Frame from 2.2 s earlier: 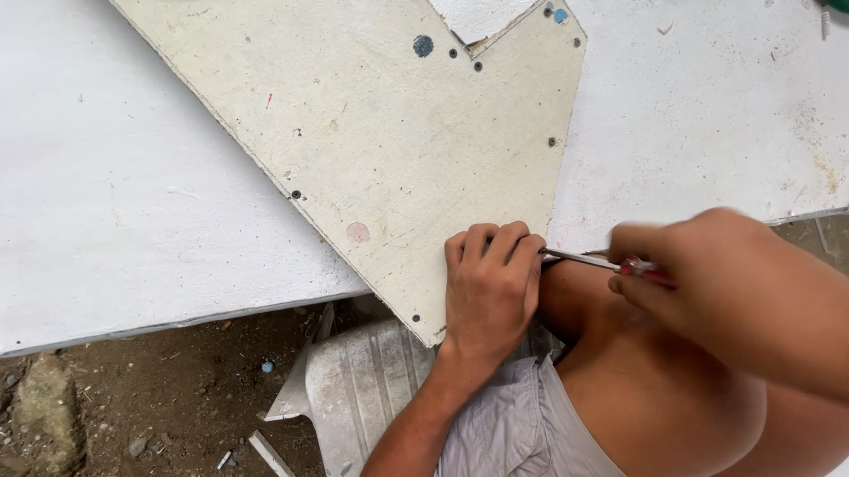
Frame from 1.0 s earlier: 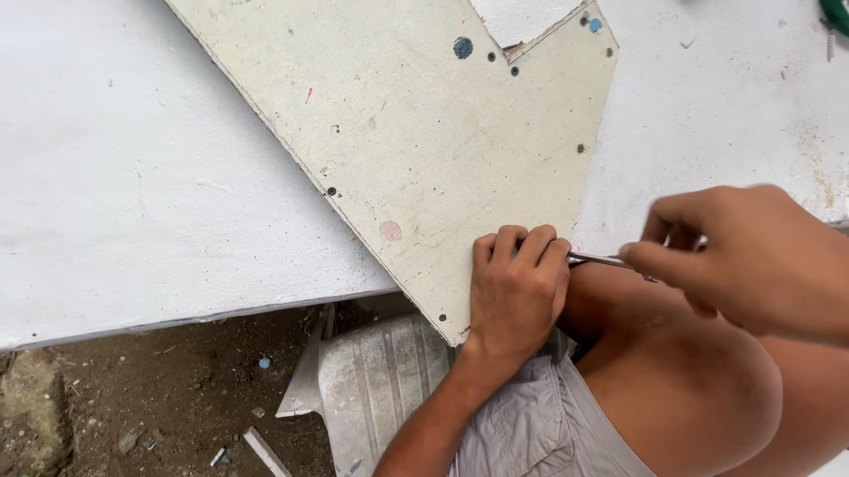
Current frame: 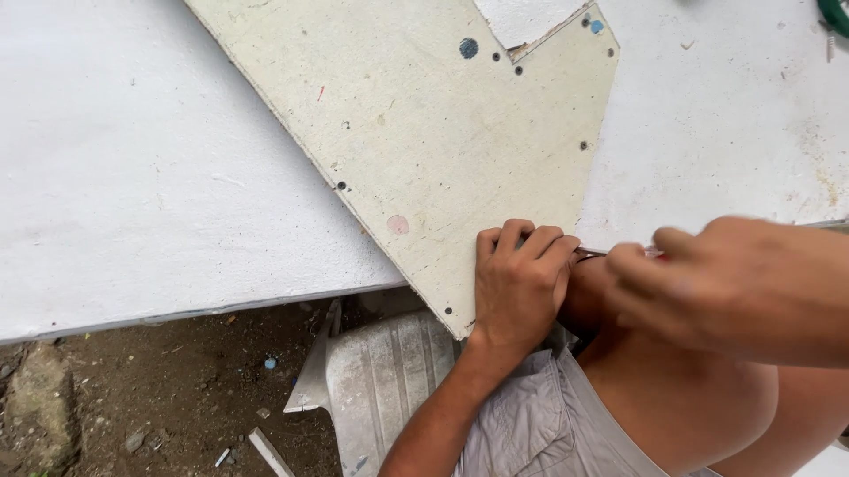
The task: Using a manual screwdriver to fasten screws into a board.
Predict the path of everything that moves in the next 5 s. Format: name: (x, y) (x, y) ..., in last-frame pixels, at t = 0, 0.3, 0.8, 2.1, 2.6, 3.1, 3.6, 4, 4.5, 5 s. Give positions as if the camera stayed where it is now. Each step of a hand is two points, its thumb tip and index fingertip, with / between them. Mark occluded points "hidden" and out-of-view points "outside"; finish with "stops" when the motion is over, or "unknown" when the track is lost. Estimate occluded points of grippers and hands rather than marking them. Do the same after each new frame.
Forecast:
red-handled screwdriver: (650, 253) (624, 253) (623, 251) (666, 254) (652, 268) (636, 253) (634, 253) (665, 264) (650, 265) (638, 272)
right hand: (631, 286)/(654, 281) (660, 239)/(640, 255) (673, 247)/(648, 250) (656, 292)/(656, 269) (635, 250)/(680, 268) (613, 227)/(682, 255) (644, 294)/(671, 276) (636, 209)/(698, 266) (664, 277)/(664, 274) (685, 297)/(654, 261)

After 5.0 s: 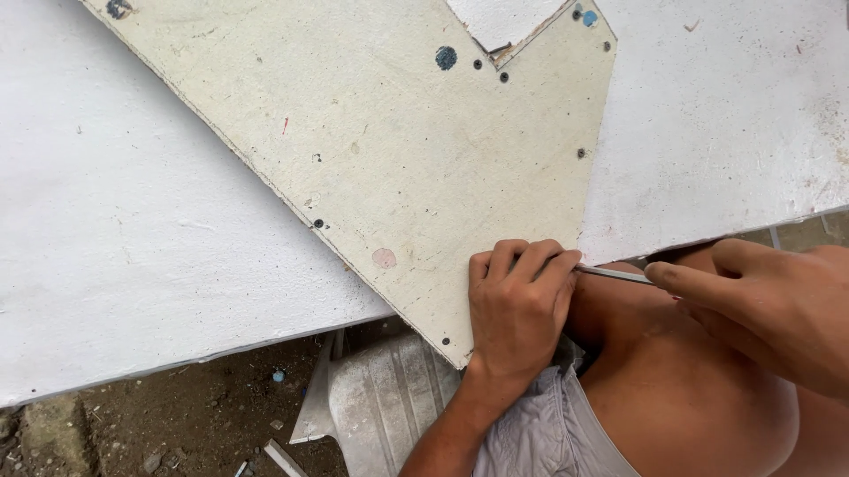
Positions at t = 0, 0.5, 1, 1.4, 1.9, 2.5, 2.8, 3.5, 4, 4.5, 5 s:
red-handled screwdriver: (646, 280) (641, 271) (667, 255) (754, 279) (784, 281) (768, 307) (763, 313) (743, 307) (743, 306) (735, 299) (717, 301)
left hand: (572, 263)/(578, 254) (577, 262)/(574, 260) (591, 270)/(584, 273) (587, 275)/(585, 278) (591, 274)/(586, 278) (597, 281)/(584, 251) (564, 281)/(591, 257) (570, 280)/(599, 268) (581, 276)/(593, 264) (708, 292)/(697, 299) (698, 318)/(704, 298)
right hand: (698, 306)/(663, 267) (695, 296)/(667, 262) (688, 287)/(658, 244) (766, 314)/(740, 263) (796, 312)/(765, 265) (762, 326)/(746, 294) (794, 324)/(804, 281) (754, 318)/(779, 284) (772, 305)/(782, 286) (731, 277)/(793, 333) (738, 321)/(756, 314)

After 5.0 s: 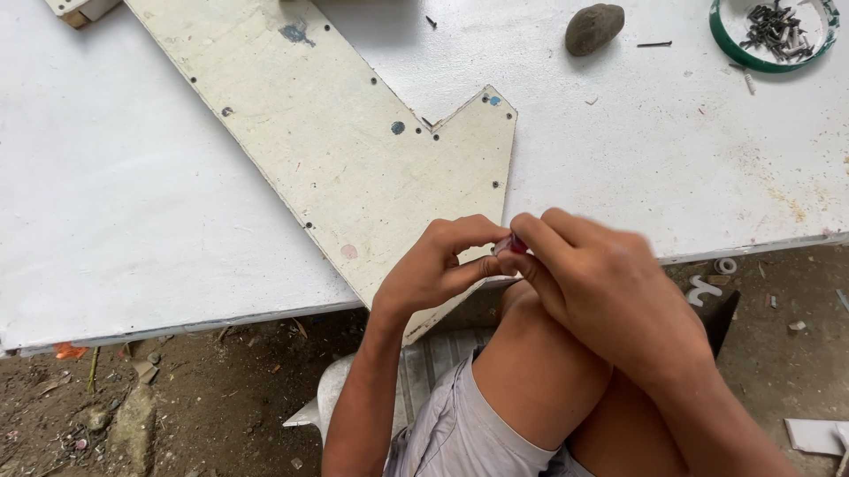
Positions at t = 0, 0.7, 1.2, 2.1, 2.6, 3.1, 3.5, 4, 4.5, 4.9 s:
red-handled screwdriver: (512, 245) (512, 245) (507, 262) (513, 249) (525, 249) (530, 251) (532, 239) (522, 249) (511, 258) (514, 256)
left hand: (512, 262)/(518, 251) (545, 288)/(497, 243) (538, 284)/(499, 260) (555, 279)/(519, 277) (546, 274)/(519, 266) (549, 287)/(511, 261) (536, 273)/(500, 253) (538, 276)/(504, 259) (542, 278)/(508, 270) (544, 280)/(516, 279)
right hand: (514, 251)/(528, 248) (557, 233)/(544, 234) (568, 240)/(558, 256) (552, 226)/(570, 252) (562, 234)/(589, 261) (558, 258)/(595, 273) (520, 261)/(585, 264) (554, 248)/(580, 251) (579, 225)/(572, 246) (582, 236)/(566, 246)

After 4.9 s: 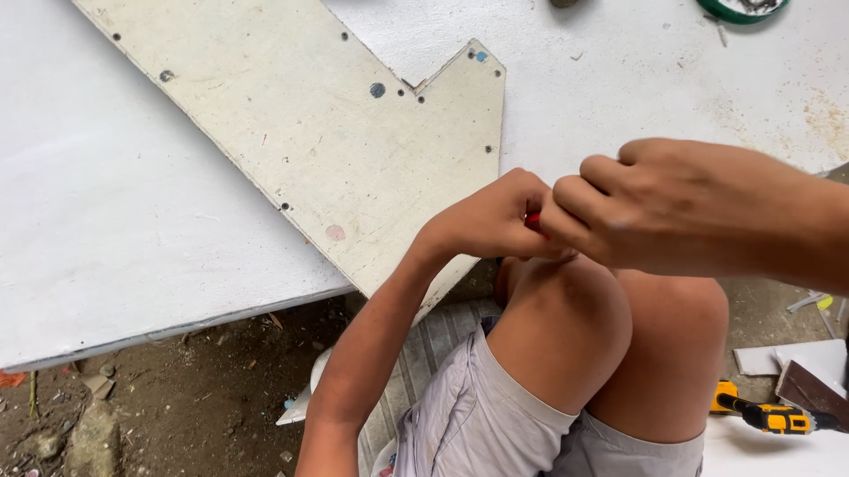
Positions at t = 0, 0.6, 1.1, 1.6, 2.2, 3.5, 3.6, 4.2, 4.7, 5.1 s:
red-handled screwdriver: (533, 221) (537, 227) (548, 205) (522, 220) (531, 211) (537, 211) (526, 215) (531, 212) (519, 215) (526, 222)
left hand: (566, 245)/(536, 246) (550, 245)/(541, 253) (565, 240)/(517, 219) (553, 240)/(509, 221) (558, 236)/(577, 247) (556, 236)/(519, 227) (550, 239)/(524, 243) (559, 236)/(521, 225) (539, 236)/(526, 240) (555, 243)/(520, 238)
right hand: (608, 194)/(593, 206) (531, 204)/(603, 254) (550, 222)/(604, 226) (583, 186)/(591, 202) (533, 198)/(610, 220) (559, 223)/(598, 207) (595, 198)/(610, 214) (578, 201)/(595, 211) (552, 221)/(583, 224) (586, 203)/(584, 211)

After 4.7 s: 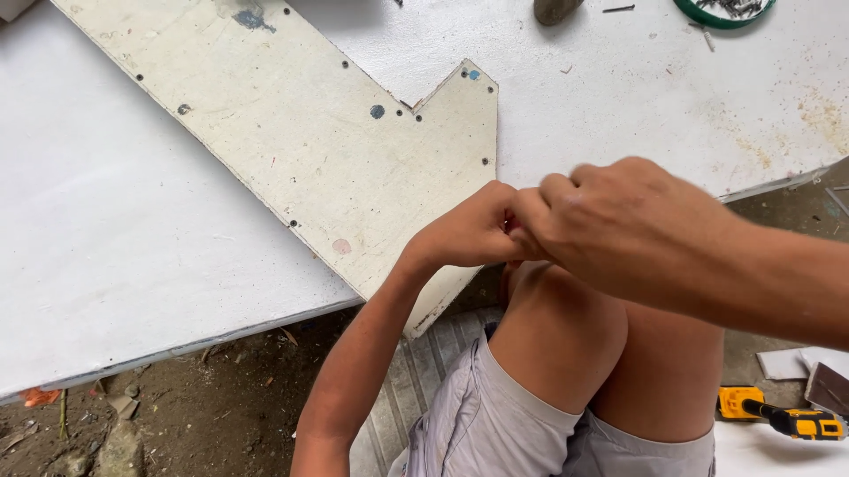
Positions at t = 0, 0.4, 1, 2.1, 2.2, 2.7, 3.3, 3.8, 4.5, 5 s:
red-handled screwdriver: (508, 223) (516, 228) (516, 228) (530, 214) (518, 213) (525, 202) (555, 210) (549, 216) (542, 223) (550, 201)
small dark screw: hidden hidden hidden (544, 224) hidden hidden hidden (563, 235) (558, 236) (554, 237)
left hand: (530, 242)/(518, 246) (546, 247)/(512, 244) (541, 249)/(512, 253) (508, 166)/(525, 203) (517, 165)/(514, 217) (542, 147)/(520, 209) (584, 177)/(537, 230) (564, 179)/(534, 227) (558, 172)/(524, 237) (580, 155)/(540, 227)
right hand: (537, 227)/(568, 228) (570, 208)/(569, 216) (543, 215)/(589, 234) (675, 224)/(686, 235) (683, 231)/(689, 238) (708, 229)/(713, 233) (721, 237)/(730, 246) (721, 238)/(735, 248) (725, 237)/(730, 252) (722, 236)/(724, 247)

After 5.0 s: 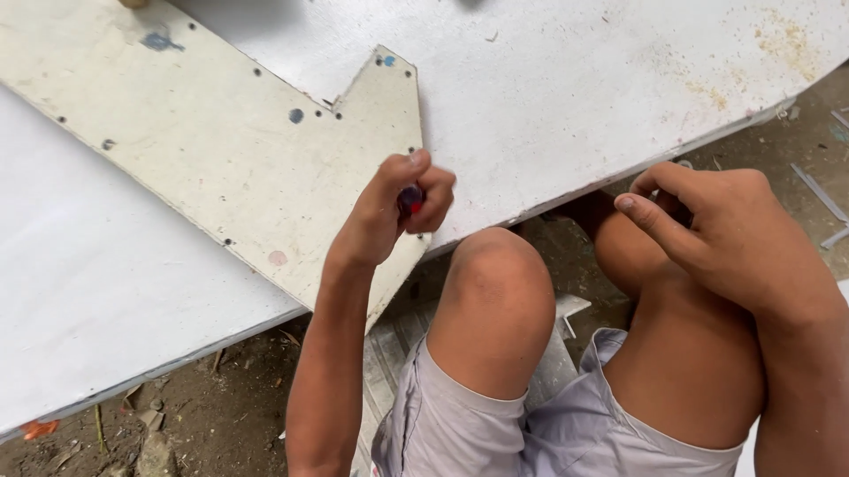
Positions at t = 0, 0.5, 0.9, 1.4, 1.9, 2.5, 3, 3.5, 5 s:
red-handled screwdriver: (410, 201) (428, 211) (416, 240) (466, 240) (417, 243) (421, 244) (462, 236) (470, 235) (559, 168)
small dark screw: (419, 237) (414, 243) (411, 246) (435, 250) (407, 248) (415, 246) (434, 243) (448, 243) (419, 239)
left hand: (422, 152)/(413, 227) (392, 200)/(428, 202) (414, 290)/(436, 282) (375, 270)/(375, 248) (371, 273)/(385, 250) (381, 259)/(404, 248) (424, 249)/(437, 262) (408, 252)/(417, 245) (416, 267)/(414, 270)
right hand: (628, 204)/(638, 214) (479, 237)/(490, 199) (459, 196)/(469, 223) (506, 236)/(445, 242) (412, 239)/(426, 254) (439, 256)/(461, 261) (458, 245)/(466, 241) (499, 233)/(491, 233) (566, 182)/(556, 173)

